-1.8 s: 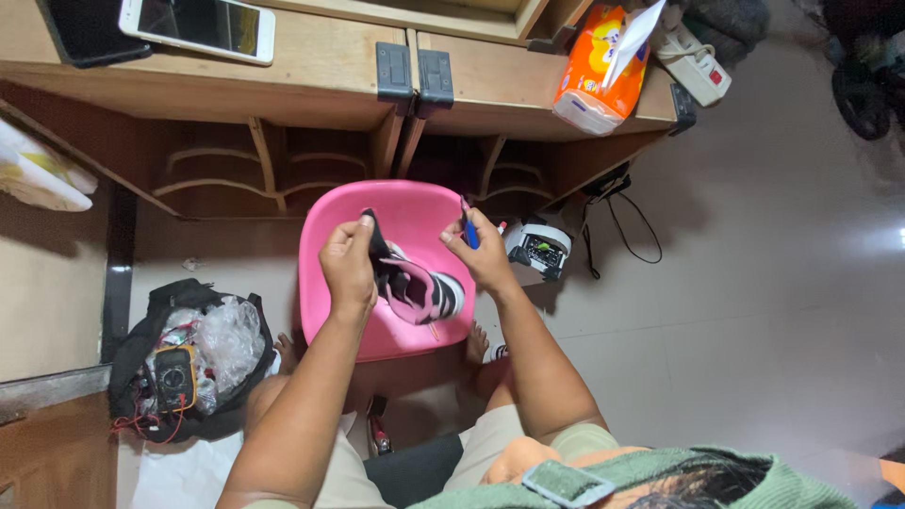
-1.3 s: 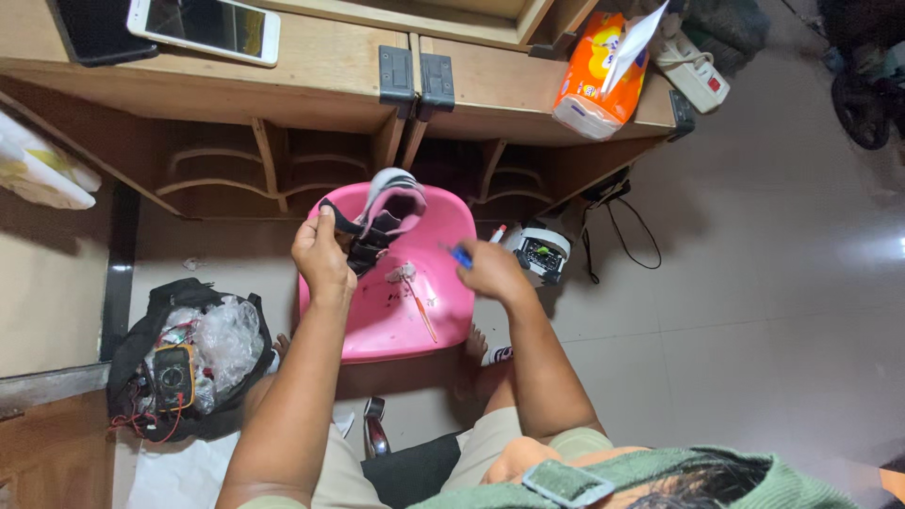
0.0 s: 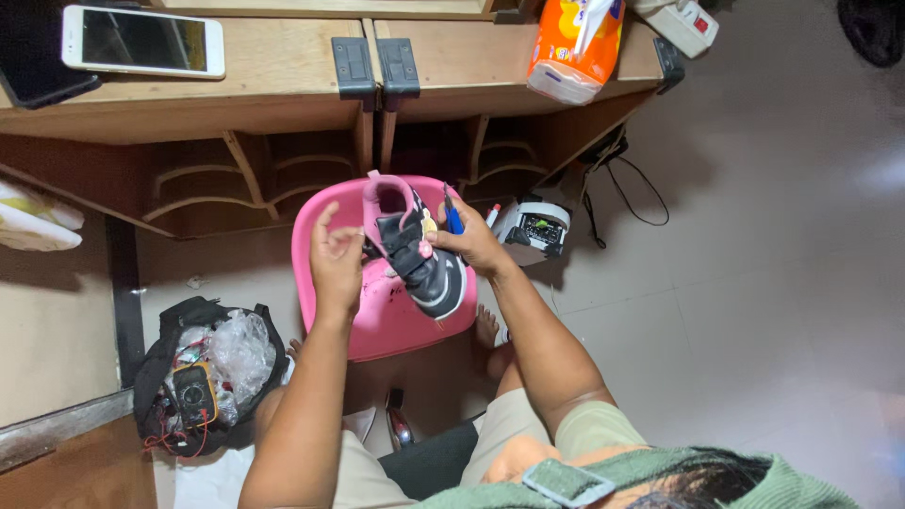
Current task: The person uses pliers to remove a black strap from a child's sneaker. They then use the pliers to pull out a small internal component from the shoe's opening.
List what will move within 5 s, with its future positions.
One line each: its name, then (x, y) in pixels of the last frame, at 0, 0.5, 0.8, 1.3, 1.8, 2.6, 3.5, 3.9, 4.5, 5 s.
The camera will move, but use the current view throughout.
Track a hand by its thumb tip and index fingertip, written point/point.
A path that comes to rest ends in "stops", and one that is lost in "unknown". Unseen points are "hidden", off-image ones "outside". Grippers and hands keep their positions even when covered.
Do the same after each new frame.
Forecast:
black and pink child's sneaker: (416, 252) (423, 272) (415, 275) (422, 258) (418, 226) (411, 223) (362, 227) (362, 227) (358, 230) (355, 232)
blue-handled pliers: (451, 213) (428, 255) (418, 262) (459, 230) (467, 248) (460, 254) (430, 253) (432, 253) (429, 252) (459, 226)
left hand: (361, 232)/(339, 205) (420, 259)/(394, 222) (402, 252)/(397, 255) (287, 225)/(295, 239) (404, 265)/(397, 246) (356, 239)/(354, 220) (397, 248)/(382, 226) stops
right hand: (427, 238)/(443, 221) (417, 272)/(430, 239) (416, 281)/(423, 248) (427, 258)/(448, 227) (437, 255)/(461, 230) (446, 255)/(458, 237) (435, 260)/(423, 221) (435, 259)/(425, 221) (430, 259)/(421, 236) (441, 234)/(442, 208)

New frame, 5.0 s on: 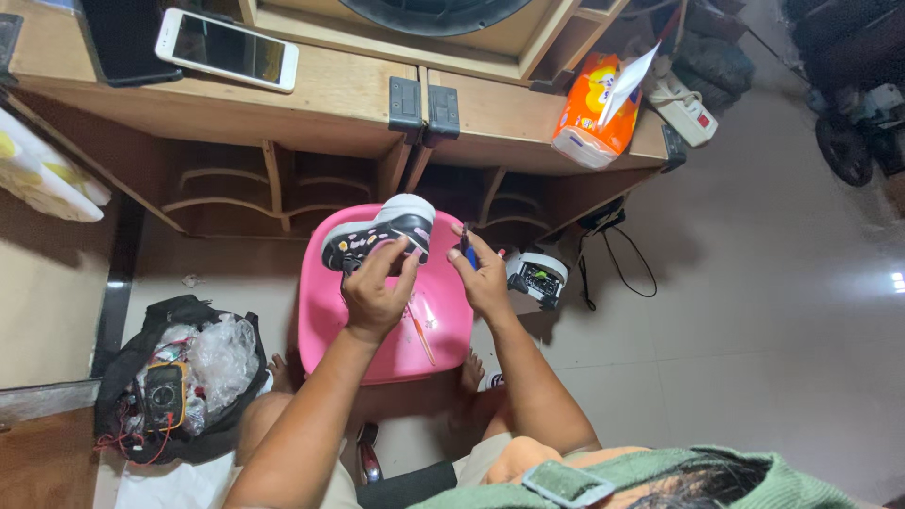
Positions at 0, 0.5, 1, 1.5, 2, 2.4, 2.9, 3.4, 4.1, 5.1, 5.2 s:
black and pink child's sneaker: (379, 236) (411, 242) (414, 263) (434, 298) (418, 277) (396, 228) (393, 213) (387, 217) (395, 225) stops
blue-handled pliers: (468, 250) (482, 245) (457, 244) (440, 233) (445, 238) (466, 246) (424, 260) (423, 263) (427, 265) (458, 257) (453, 259)
left hand: (413, 257)/(404, 238) (441, 283)/(441, 266) (381, 251)/(379, 245) (421, 300)/(408, 283) (407, 284)/(402, 275) (369, 245)/(380, 238) (375, 247)/(379, 243) (387, 252)/(384, 258) (386, 251)/(386, 257) (369, 250)/(377, 246) (376, 250)/(381, 245)
right hand: (451, 255)/(455, 232) (469, 250)/(468, 218) (432, 264)/(433, 227) (437, 243)/(422, 244) (431, 244)/(427, 227) (449, 250)/(478, 209) (425, 272)/(426, 236) (427, 277)/(425, 235) (430, 276)/(423, 243) (452, 273)/(444, 239) (450, 272)/(445, 238)

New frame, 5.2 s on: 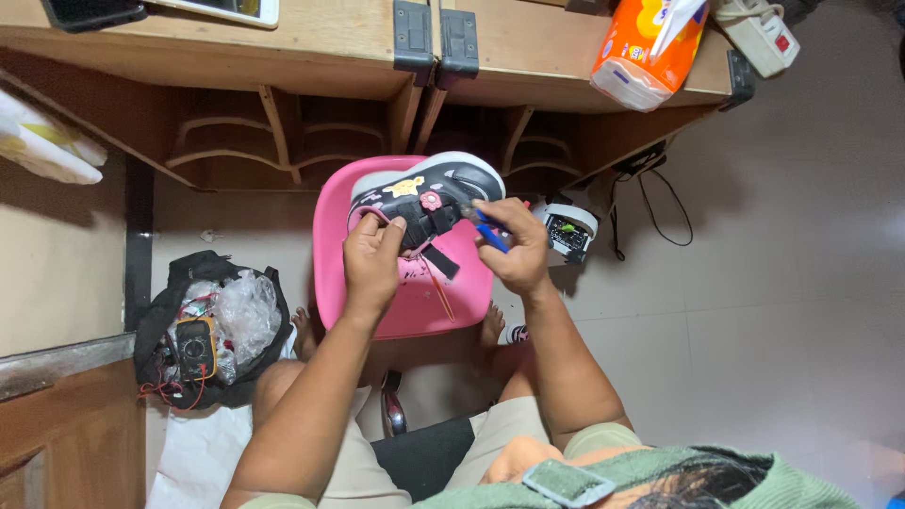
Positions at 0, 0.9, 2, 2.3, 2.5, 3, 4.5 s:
black and pink child's sneaker: (424, 197) (416, 201) (424, 202) (405, 186) stops
blue-handled pliers: (486, 229) (462, 236) (466, 235) (455, 238) stops
left hand: (401, 219)/(406, 213) (412, 229)/(407, 239) (405, 221)/(412, 222) (402, 224)/(399, 218) (405, 227)/(402, 215) (408, 229)/(403, 225) (408, 228)/(410, 220)
right hand: (483, 243)/(477, 205) (473, 250)/(455, 217) (469, 247)/(467, 207) (457, 251)/(454, 210) (456, 251)/(453, 209) (453, 253)/(453, 215) (452, 257)/(455, 213)

